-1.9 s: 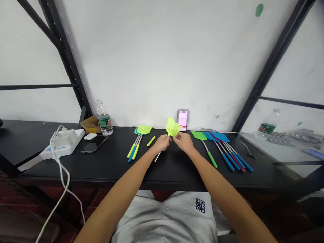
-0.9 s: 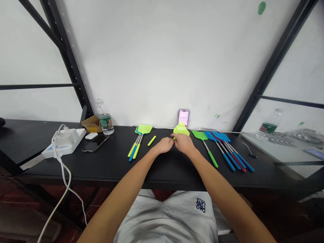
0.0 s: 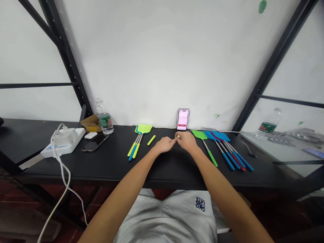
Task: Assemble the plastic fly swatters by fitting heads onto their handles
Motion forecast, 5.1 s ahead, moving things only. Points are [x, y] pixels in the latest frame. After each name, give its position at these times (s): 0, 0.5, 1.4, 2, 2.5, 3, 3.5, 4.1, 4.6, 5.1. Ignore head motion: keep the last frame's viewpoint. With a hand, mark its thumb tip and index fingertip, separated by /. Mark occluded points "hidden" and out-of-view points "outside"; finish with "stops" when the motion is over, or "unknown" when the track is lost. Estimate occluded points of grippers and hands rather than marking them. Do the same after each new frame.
metal rod of yellow swatter: [175, 139] [173, 138] [178, 138] [178, 136] [175, 136] stops
left hand: [177, 139]/[170, 148] [173, 138]/[171, 147] [176, 141]/[172, 147] [172, 141]/[169, 144] [171, 140]/[168, 144] [171, 140]/[169, 144] [173, 138]/[170, 145] [171, 137]/[169, 141] [171, 137]/[169, 142] [173, 138]/[170, 144]
right hand: [177, 138]/[176, 137] [176, 137]/[174, 138] [185, 129]/[185, 136] [192, 127]/[192, 134] [182, 128]/[186, 136] [178, 129]/[182, 135] [172, 134]/[176, 142] [178, 137]/[187, 134] [176, 140]/[185, 134] [179, 134]/[188, 135]

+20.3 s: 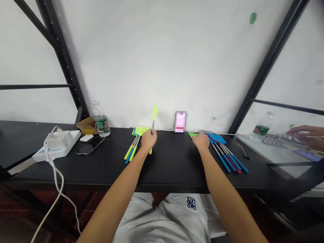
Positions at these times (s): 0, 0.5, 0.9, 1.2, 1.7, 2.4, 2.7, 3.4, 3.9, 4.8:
yellow swatter head: [155, 112] [149, 127] [147, 128] [145, 129] [144, 131] stops
metal rod of yellow swatter: [153, 127] hidden hidden hidden hidden hidden hidden [139, 142] stops
yellow handle grip: [150, 151] hidden hidden hidden hidden hidden hidden [135, 154] stops
green swatter head: [192, 135] [193, 136] [188, 137] [185, 136] [182, 137] [173, 133] [170, 130] [169, 136] [214, 133] [197, 136]
metal rod of green swatter: hidden hidden hidden hidden hidden hidden hidden hidden [191, 136] [177, 140]
green handle grip: hidden hidden hidden hidden hidden hidden hidden hidden [175, 139] [153, 143]
left hand: [155, 130]/[155, 136] [150, 140]/[146, 138] [148, 141]/[144, 139] [146, 142]/[143, 139] [143, 141]/[141, 138] [140, 139]/[137, 135] [140, 139]/[138, 135] [165, 143]/[163, 139] [169, 146]/[167, 140] [168, 143]/[171, 144]
right hand: [195, 137]/[198, 136] [195, 143]/[199, 139] [193, 146]/[194, 143] [189, 144]/[191, 142] [188, 144]/[188, 142] [182, 141]/[183, 142] [179, 140]/[181, 141] [176, 139]/[179, 142] [194, 128]/[190, 134] [172, 138]/[172, 143]

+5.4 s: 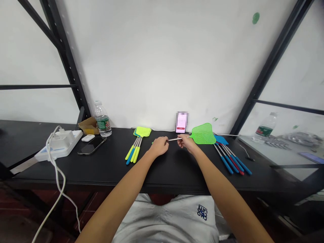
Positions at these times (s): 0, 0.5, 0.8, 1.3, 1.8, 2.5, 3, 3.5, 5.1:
green swatter head: [204, 134] [209, 131] [206, 131] [199, 127] [192, 128] [180, 134] [180, 135] [181, 133] hidden
metal rod of green swatter: [177, 139] [181, 139] [180, 138] [178, 141] [177, 144] [164, 162] [161, 163] [161, 162] [174, 144]
green handle grip: [153, 142] [151, 143] [150, 145] [150, 150] stops
left hand: [166, 143]/[169, 143] [164, 143]/[167, 144] [164, 143]/[165, 144] [169, 142]/[167, 144] [178, 145]/[175, 146] [175, 144]/[174, 149] stops
right hand: [178, 136]/[178, 140] [185, 133]/[185, 136] [184, 133]/[185, 136] [187, 129]/[187, 134] [186, 130]/[184, 135] [175, 137]/[178, 143] [182, 130]/[184, 135] [186, 128]/[186, 132] unknown

